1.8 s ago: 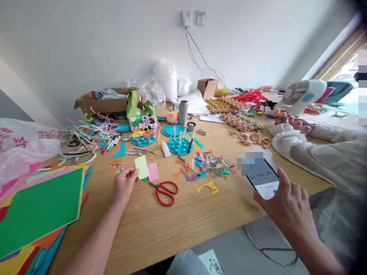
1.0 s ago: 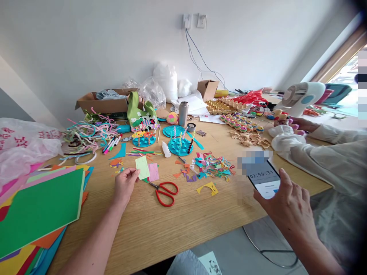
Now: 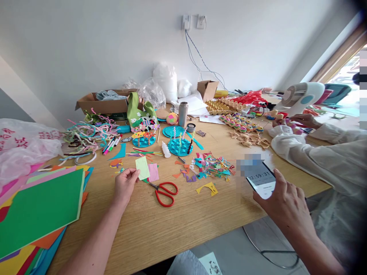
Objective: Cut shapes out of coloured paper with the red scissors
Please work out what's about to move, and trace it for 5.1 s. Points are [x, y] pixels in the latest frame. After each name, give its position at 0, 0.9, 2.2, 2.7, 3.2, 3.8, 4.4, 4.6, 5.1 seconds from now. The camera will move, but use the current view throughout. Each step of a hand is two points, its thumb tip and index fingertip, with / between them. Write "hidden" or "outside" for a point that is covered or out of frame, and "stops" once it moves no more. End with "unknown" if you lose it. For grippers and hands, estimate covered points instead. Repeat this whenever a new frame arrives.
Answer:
black smartphone: [261, 180] [257, 186] [256, 189] [256, 188] [255, 188] [239, 176] stops
red scissors: [162, 192] [162, 192] [162, 192] [162, 192] [162, 192] [162, 192] [169, 184] [159, 163] [158, 173]
small light green paper: [142, 168] [143, 168] [143, 168] [143, 167] [143, 167] [143, 168] [138, 164] [135, 162] [143, 168]
left hand: [140, 171]/[139, 173] [141, 171]/[139, 174] [141, 171]/[139, 173] [141, 170]/[139, 173] [140, 170]/[139, 173] [142, 170]/[141, 174] [137, 167]/[137, 169] [134, 166]/[134, 169] [144, 170]/[144, 174]
right hand: [257, 189]/[276, 170] [253, 190]/[264, 173] [249, 189]/[259, 175] [250, 186]/[257, 172] [249, 188]/[258, 174] [217, 181]/[218, 179] [170, 182]/[168, 185] [153, 163]/[157, 163] [147, 175]/[157, 169]

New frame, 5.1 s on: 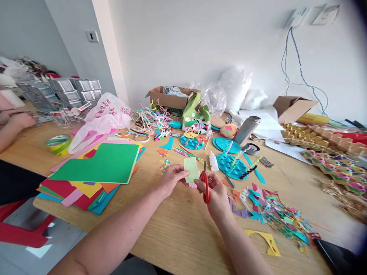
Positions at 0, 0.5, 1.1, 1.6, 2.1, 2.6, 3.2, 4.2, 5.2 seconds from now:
small light green paper: [191, 170] [199, 150] [203, 156] stops
left hand: [192, 173]/[189, 176] [202, 155]/[198, 153] [208, 161]/[203, 160] [208, 161]/[202, 162] [207, 162]/[202, 163] [207, 162]/[202, 162] [207, 161]/[202, 162] [210, 163]/[205, 161] [210, 162]/[206, 162]
right hand: [195, 179]/[204, 177] [205, 174]/[201, 181] [206, 173]/[204, 182] [210, 174]/[205, 184] [205, 173]/[204, 184] [205, 173]/[204, 183] [203, 173]/[204, 183] [207, 172]/[206, 184] [209, 172]/[205, 183]

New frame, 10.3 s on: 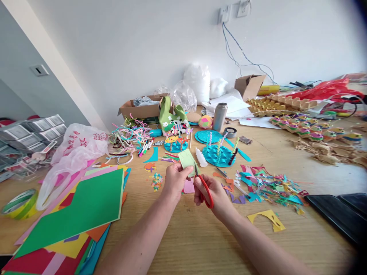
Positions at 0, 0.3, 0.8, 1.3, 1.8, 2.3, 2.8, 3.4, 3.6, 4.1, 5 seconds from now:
small light green paper: [188, 162] [187, 162] [188, 162] [187, 164] [187, 164] [186, 166] [186, 167] [185, 166] [187, 167] [189, 168] [191, 169]
right hand: [193, 176]/[197, 188] [192, 177]/[197, 187] [193, 176]/[198, 188] [192, 178]/[197, 188] [194, 178]/[195, 190] [197, 176]/[195, 191] [197, 176]/[197, 195] [196, 177]/[195, 193] [198, 175]/[195, 193] [201, 174]/[195, 191] [201, 173]/[197, 192]

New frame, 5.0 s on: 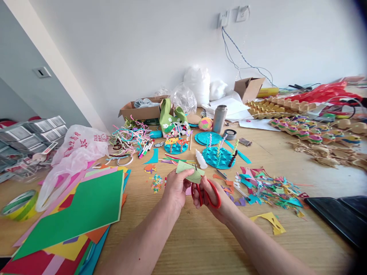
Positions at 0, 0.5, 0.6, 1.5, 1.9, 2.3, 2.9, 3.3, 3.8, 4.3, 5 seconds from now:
right hand: [201, 174]/[196, 194] [201, 175]/[196, 194] [201, 175]/[196, 193] [198, 177]/[197, 191] [198, 178]/[196, 193] [198, 179]/[197, 193] [197, 179]/[197, 193] [198, 178]/[195, 192] [198, 178]/[195, 193] [196, 181]/[200, 195] [195, 182]/[199, 195]

